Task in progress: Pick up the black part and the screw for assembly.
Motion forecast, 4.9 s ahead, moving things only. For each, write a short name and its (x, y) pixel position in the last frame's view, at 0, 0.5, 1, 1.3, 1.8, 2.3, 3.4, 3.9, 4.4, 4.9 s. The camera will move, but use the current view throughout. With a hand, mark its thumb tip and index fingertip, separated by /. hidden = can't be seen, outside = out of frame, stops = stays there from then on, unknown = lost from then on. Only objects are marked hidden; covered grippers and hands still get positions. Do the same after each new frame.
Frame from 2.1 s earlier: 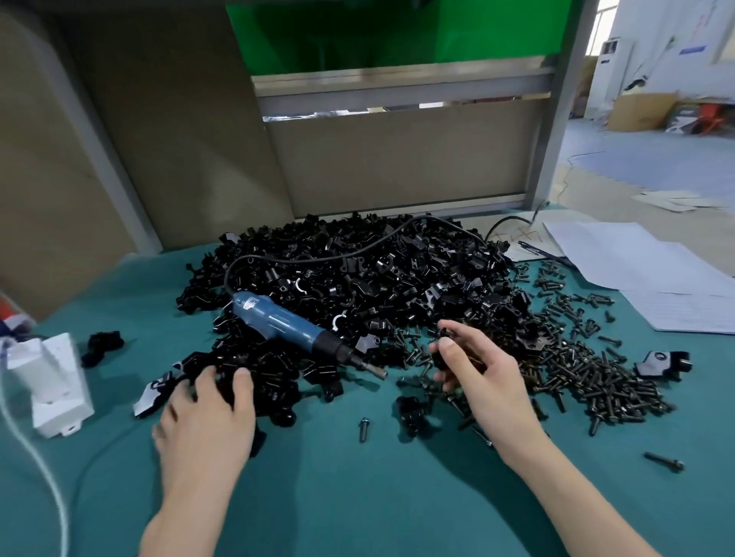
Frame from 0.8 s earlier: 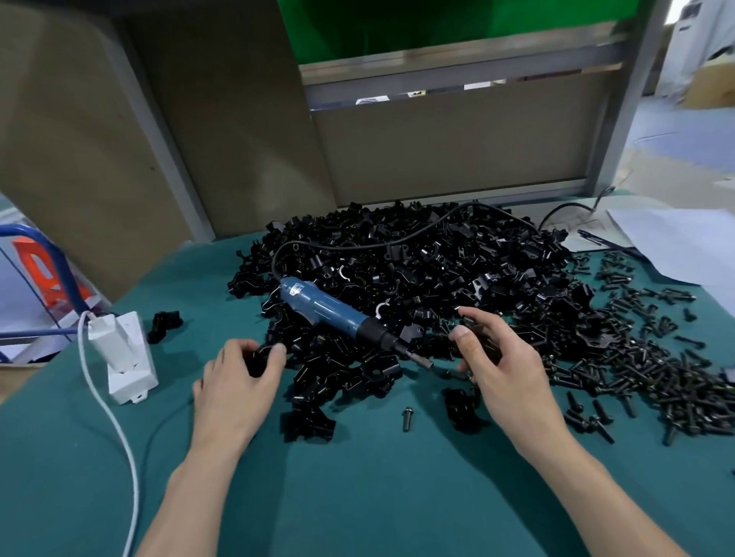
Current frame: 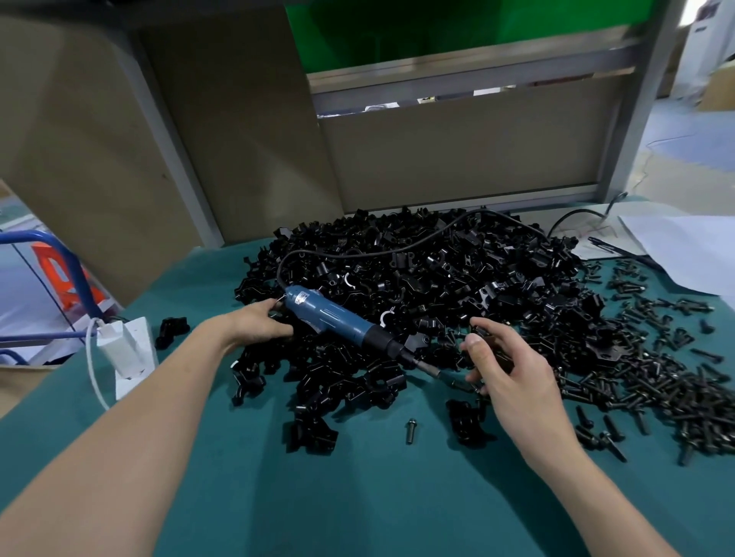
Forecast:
black clamp bracket: (494, 350) (495, 352) (482, 344) (472, 348) (477, 347) (477, 346) (463, 359) (467, 360) (543, 327) (537, 339)
black clamp half: hidden hidden hidden hidden (346, 435) (332, 421) (439, 352) (443, 353) (533, 322) (525, 332)
handful of black clamp parts: (281, 322) (267, 336) (379, 339) (343, 323) (289, 355) (286, 358) hidden hidden hidden hidden
left hand: (293, 333)/(285, 310) (281, 343)/(286, 338) (376, 332)/(368, 305) (349, 328)/(347, 296) (295, 350)/(291, 330) (363, 425)/(352, 408) (443, 365)/(440, 346) (444, 366)/(440, 346) (507, 420)/(494, 379) (440, 445)/(465, 409)
right hand: (476, 336)/(468, 320) (475, 331)/(472, 318) (487, 333)/(469, 319) (475, 334)/(458, 320) (480, 335)/(462, 319) (481, 334)/(465, 317) (451, 356)/(437, 334) (455, 360)/(441, 333) (564, 314)/(529, 309) (551, 317)/(514, 322)

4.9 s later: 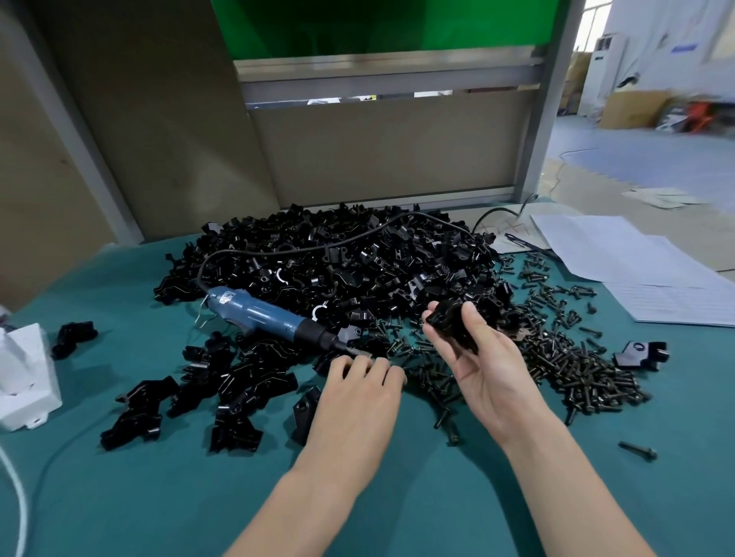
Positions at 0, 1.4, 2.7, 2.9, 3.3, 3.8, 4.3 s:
black clamp bracket: (452, 324) (385, 364) stops
black clamp half: (444, 319) (375, 362) stops
left hand: (370, 432)/(392, 395) (353, 334)/(351, 375) (361, 358)/(367, 352) (359, 348)/(364, 353) (352, 344)/(359, 361) (356, 349)/(362, 362) (357, 350)/(365, 365)
right hand: (463, 304)/(434, 310) (372, 363)/(357, 342) stops

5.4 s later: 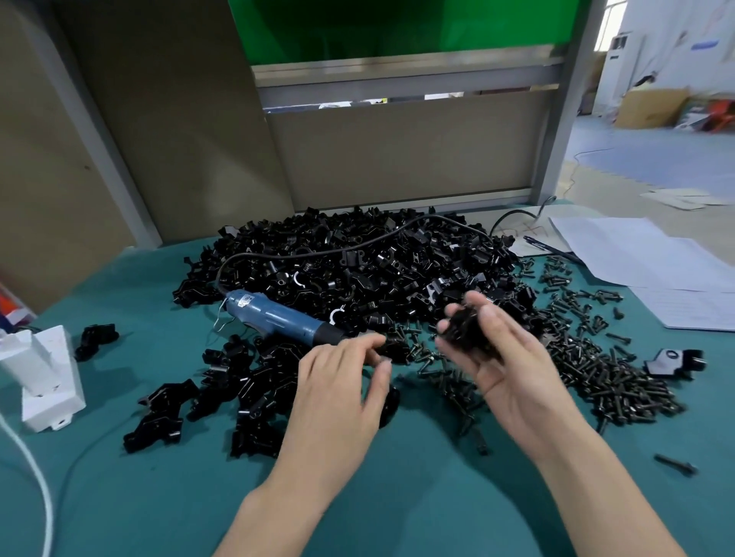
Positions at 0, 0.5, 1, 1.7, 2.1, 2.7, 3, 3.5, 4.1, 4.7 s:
black clamp bracket: (465, 328) (486, 336) (480, 334) (443, 348) (435, 358) (435, 360) (432, 361) (434, 365) (435, 364) (430, 355)
black clamp half: (458, 328) (478, 331) (472, 329) (437, 346) (430, 356) (430, 357) (428, 359) (429, 362) (430, 362) (424, 352)
dark metal screw: (462, 311) (483, 317) (476, 314) (434, 330) (425, 338) (424, 340) (422, 343) (422, 344) (422, 344) (416, 346)
dark metal screw: hidden hidden hidden (422, 356) (418, 364) (413, 368) (410, 363) (413, 368) (413, 373) (410, 374)
left hand: (390, 365)/(391, 341) (382, 427)/(395, 384) (454, 423)/(460, 399) (417, 360)/(421, 355) (417, 371)/(422, 360) (415, 369)/(423, 360) (414, 364)/(418, 368) (415, 373)/(423, 369) (421, 377)/(414, 384) (421, 377)/(412, 376)
right hand: (480, 313)/(458, 298) (497, 308)/(471, 304) (485, 311)/(467, 306) (448, 332)/(433, 318) (432, 342)/(418, 326) (429, 339)/(416, 322) (427, 342)/(416, 326) (432, 344)/(415, 328) (419, 345)/(415, 329) (410, 355)/(408, 331)

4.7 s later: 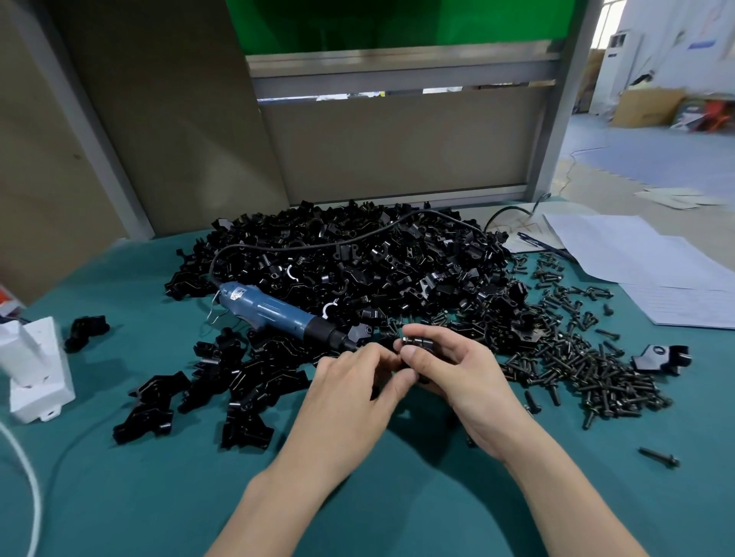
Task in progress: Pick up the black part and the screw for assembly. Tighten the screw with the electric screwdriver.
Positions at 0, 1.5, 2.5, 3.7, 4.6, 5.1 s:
blue electric screwdriver: (285, 316) (319, 254) (315, 277) (319, 290) (323, 281) (326, 291)
black clamp bracket: (421, 349) (447, 335) (447, 335) (455, 335) (459, 331) (450, 341)
black clamp half: (416, 346) (440, 331) (442, 332) (450, 333) (454, 329) (443, 339)
dark metal screw: (408, 340) (439, 316) (435, 326) (444, 327) (449, 324) (437, 331)
left hand: (412, 370)/(403, 370) (311, 212)/(306, 230) (310, 242)/(306, 250) (319, 265)/(316, 271) (323, 257)/(320, 265) (316, 263)/(311, 274)
right hand: (401, 349)/(400, 325) (427, 333)/(428, 304) (416, 336)/(427, 306) (420, 338)/(429, 313) (427, 331)/(433, 310) (412, 352)/(423, 323)

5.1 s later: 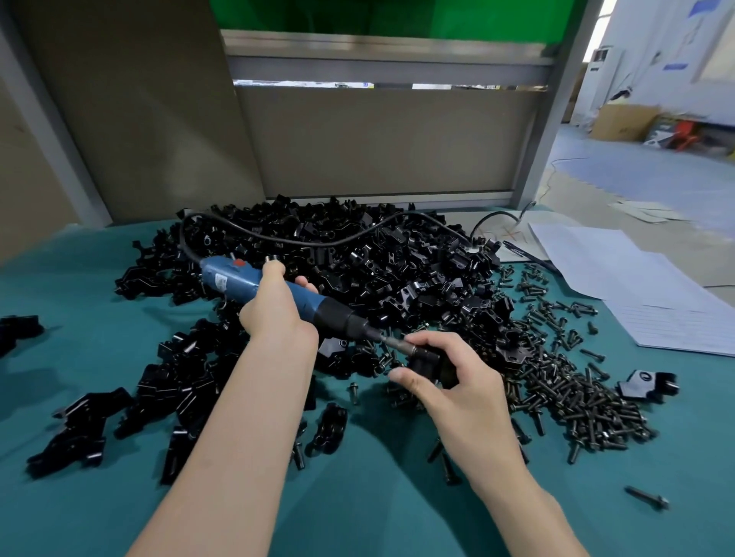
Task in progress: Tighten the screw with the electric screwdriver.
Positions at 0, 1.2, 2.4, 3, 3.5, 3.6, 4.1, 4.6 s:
blue electric screwdriver: (296, 301) (300, 280) (298, 282) (302, 282) (303, 279) (304, 277) (297, 292) (282, 310)
black clamp bracket: (432, 365) (432, 383) (428, 381) (433, 382) (431, 383) (431, 383) (431, 374) (435, 368)
black clamp half: (425, 363) (425, 381) (423, 378) (427, 380) (426, 380) (425, 380) (424, 375) (430, 364)
dark metal screw: hidden (415, 370) (411, 379) (417, 378) (415, 379) (415, 380) (412, 381) (399, 375)
left hand: (288, 267)/(281, 280) (310, 243)/(304, 260) (312, 246)/(306, 259) (317, 250)/(311, 262) (320, 248)/(312, 259) (321, 247)/(313, 261) (312, 264)/(304, 273) (273, 273)/(259, 285)
right hand: (390, 375)/(403, 344) (423, 353)/(407, 342) (423, 350)/(409, 338) (427, 349)/(412, 341) (424, 348)/(406, 348) (424, 348)/(406, 350) (413, 351)/(409, 338) (410, 354)/(408, 338)

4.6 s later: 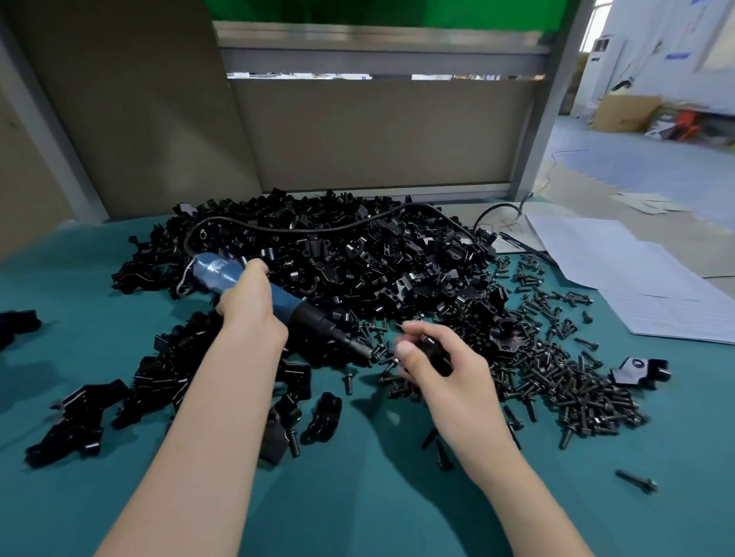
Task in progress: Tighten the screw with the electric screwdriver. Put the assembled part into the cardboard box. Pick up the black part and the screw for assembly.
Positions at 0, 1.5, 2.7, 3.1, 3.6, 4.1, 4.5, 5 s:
blue electric screwdriver: (276, 302) (274, 330) stops
black clamp bracket: hidden hidden (420, 306) (413, 311) (408, 314) (412, 310) (418, 301) (395, 319)
black clamp half: hidden hidden hidden hidden (339, 288) (333, 285) (343, 297) (258, 320)
left hand: (266, 265)/(254, 278) (725, 544)/(699, 478) (295, 374)/(283, 344) (316, 310)/(328, 280) (329, 307)/(344, 272) (346, 277)/(358, 265) (359, 292)/(370, 250) (267, 309)/(258, 282)
right hand: (402, 343)/(400, 327) outside (426, 313)/(413, 298) (424, 319)/(413, 298) (417, 321)/(407, 297) (420, 314)/(408, 297) (421, 307)/(423, 288) (393, 322)/(385, 296)

